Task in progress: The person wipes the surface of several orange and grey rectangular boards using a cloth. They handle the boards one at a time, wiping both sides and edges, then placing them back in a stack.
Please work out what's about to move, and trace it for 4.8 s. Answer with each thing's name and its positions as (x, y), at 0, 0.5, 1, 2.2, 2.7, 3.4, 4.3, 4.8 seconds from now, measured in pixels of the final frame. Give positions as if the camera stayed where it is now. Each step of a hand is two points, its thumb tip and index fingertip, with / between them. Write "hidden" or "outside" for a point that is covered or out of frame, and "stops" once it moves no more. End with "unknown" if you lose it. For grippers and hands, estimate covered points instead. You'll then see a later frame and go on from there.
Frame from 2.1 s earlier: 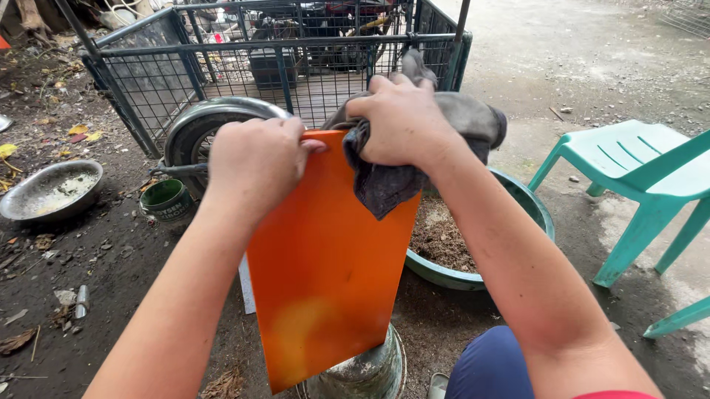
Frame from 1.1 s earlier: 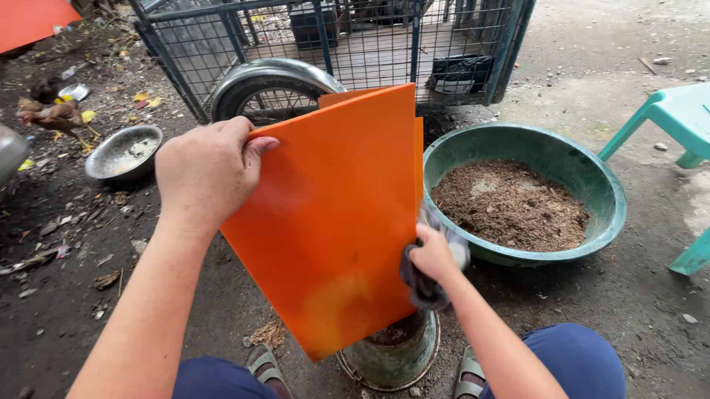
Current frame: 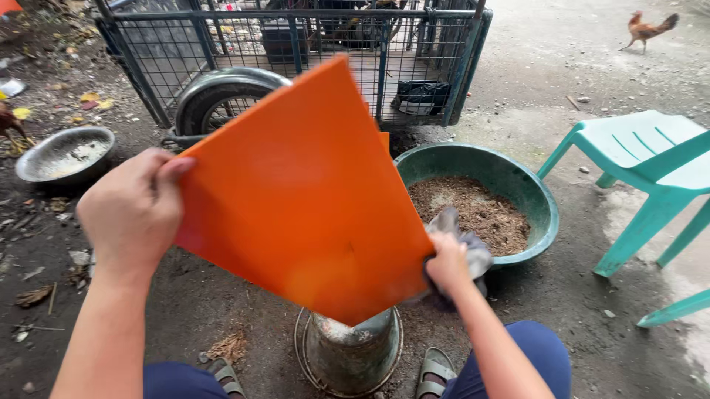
orange rectangular board: (305, 199) (346, 296) (342, 288) (351, 298) (328, 302) (302, 316) hidden hidden
grey cloth rag: (457, 253) (491, 232) (488, 239) (282, 249) (372, 255) (405, 254) (465, 273) (452, 321)
left hand: (182, 161)/(178, 175) (247, 313)/(252, 312) (243, 302)/(241, 298) (200, 281)/(213, 289) (188, 298)/(202, 308) (187, 304)/(194, 305) unknown
right hand: (435, 258)/(421, 237) (437, 250)/(430, 247) (443, 253)/(435, 248) (268, 250)/(249, 233) (334, 268)/(325, 260) (357, 269)/(352, 261) (471, 267)/(468, 262) (453, 302)/(452, 300)

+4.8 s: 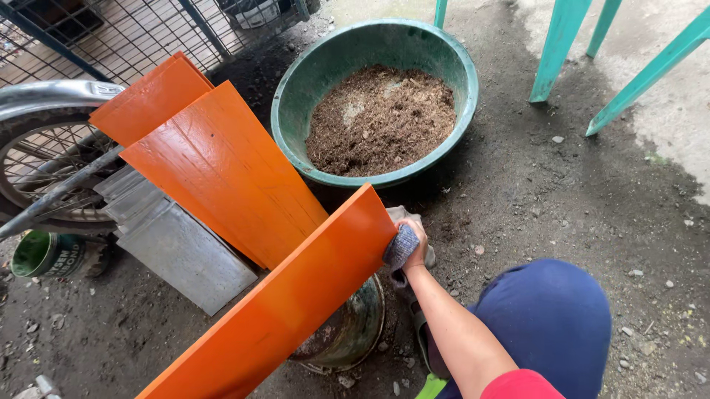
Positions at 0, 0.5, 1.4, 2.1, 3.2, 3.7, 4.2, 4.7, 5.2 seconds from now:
orange rectangular board: hidden (266, 312) (304, 313) (299, 310) (313, 298) (315, 300) (314, 313) (310, 302) (308, 304)
grey cloth rag: (405, 244) (388, 270) (456, 256) (322, 236) (263, 295) (245, 373) (372, 224) (483, 136) (248, 382)
right hand: (397, 225)/(395, 224) (390, 232)/(387, 232) (455, 207)/(459, 204) (308, 170)/(301, 169) (267, 296)/(227, 273) outside (359, 241)/(351, 199) (470, 138)/(472, 80) outside

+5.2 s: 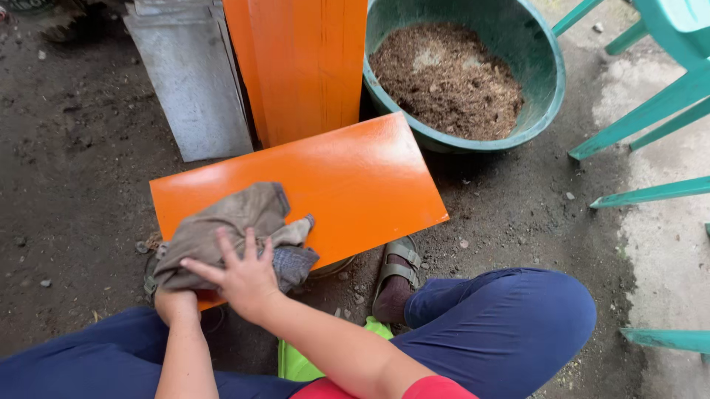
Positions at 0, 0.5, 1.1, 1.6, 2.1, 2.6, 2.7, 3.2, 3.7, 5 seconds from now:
orange rectangular board: (300, 206) (297, 208) (300, 202) (308, 198) (329, 199) (318, 201) (314, 204) (305, 206) (300, 219) (306, 181)
grey cloth rag: (235, 242) (438, 178) (575, 202) (411, 104) (250, 182) (264, 239) (317, 219) (501, 157) (281, 188) (456, 142)
left hand: (165, 262)/(177, 264) (172, 258)/(179, 277) (168, 225)/(150, 220) (171, 225)/(150, 222) (158, 276)/(198, 277) (132, 288)/(180, 265) (133, 286)/(178, 275) (164, 240)/(130, 245) (145, 250)/(145, 263) (145, 185)/(154, 184)
right hand: (216, 286)/(183, 244) (435, 202)/(434, 166) (593, 184)/(620, 151) (440, 98)/(453, 69) (238, 217)/(226, 148) (276, 292)/(240, 245) (326, 262)/(301, 220) (494, 147)/(531, 117) (260, 228)/(247, 175) (447, 143)/(464, 125)

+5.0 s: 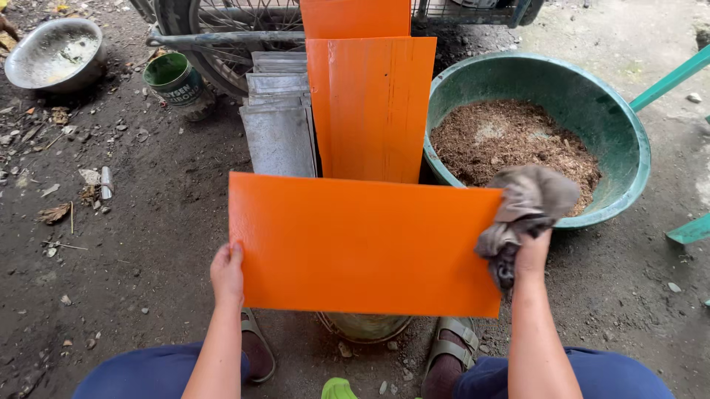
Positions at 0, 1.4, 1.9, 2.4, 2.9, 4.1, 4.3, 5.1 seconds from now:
orange rectangular board: (368, 245) (392, 283) (372, 267) (381, 269) (370, 285) (394, 268) (393, 267) (384, 276)
grey cloth rag: (524, 216) (570, 249) (511, 217) (345, 250) (422, 262) (295, 265) (292, 308) (376, 262)
left hand: (237, 238)/(244, 237) (266, 283)/(278, 277) (262, 275)/(269, 273) (263, 294)/(281, 292) (263, 298)/(265, 312) (231, 350)/(249, 338) (227, 350)/(256, 325) (282, 273)/(255, 265)
right hand: (513, 217)/(532, 200) (540, 253)/(564, 221) (510, 225)/(540, 185) (335, 280)/(323, 230) (410, 292)/(414, 250) (290, 296)/(267, 271) (297, 346)/(266, 323) (365, 302)/(353, 259)

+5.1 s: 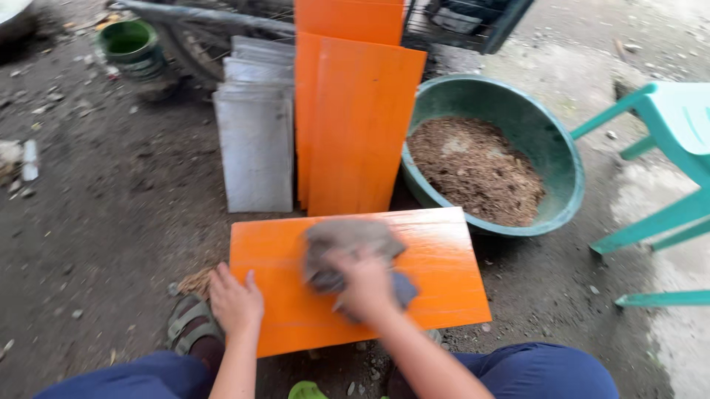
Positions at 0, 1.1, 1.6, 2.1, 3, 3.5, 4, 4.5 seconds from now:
orange rectangular board: (357, 278) (349, 282) (326, 131) (340, 141) (364, 158) (372, 138) (377, 131) (377, 131)
grey cloth rag: (355, 264) (484, 296) (444, 267) (479, 262) (476, 271) (475, 273) (396, 266) (353, 290)
left hand: (250, 272)/(220, 263) (241, 258)/(231, 273) (255, 93)/(212, 67) unknown
right hand: (342, 304)/(332, 259) (456, 266)/(453, 279) (437, 234)/(430, 229) (458, 252)/(456, 236) (460, 260)/(456, 236) (460, 266)/(451, 242) (401, 291)/(384, 261) (354, 325)/(342, 315)

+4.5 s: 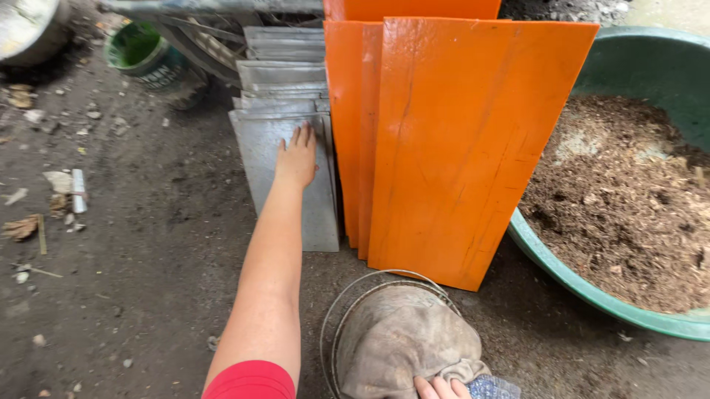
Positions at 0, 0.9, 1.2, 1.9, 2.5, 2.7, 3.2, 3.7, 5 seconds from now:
grey cloth rag: (416, 349) (415, 359) (421, 349) outside (349, 370) (465, 326) (680, 353) (582, 294) (701, 384)
grey rectangular sheet: (291, 183) (278, 224) (241, 233) (401, 375) (410, 365) (406, 354) (396, 331) (404, 321) (398, 327)
left hand: (318, 167)/(312, 123) (290, 187)/(284, 183) (147, 175)/(139, 182) (290, 307)/(299, 300) (320, 378)/(321, 367) (310, 364)/(319, 361) (308, 342)/(304, 330) (303, 372)/(316, 363) (281, 370)/(303, 347)
right hand: outside/(400, 387) outside/(380, 382) (427, 384)/(403, 346) outside/(515, 384) outside/(324, 376) (467, 355)/(459, 315) (706, 350)/outside (600, 298)/(617, 261) (661, 395)/(625, 348)

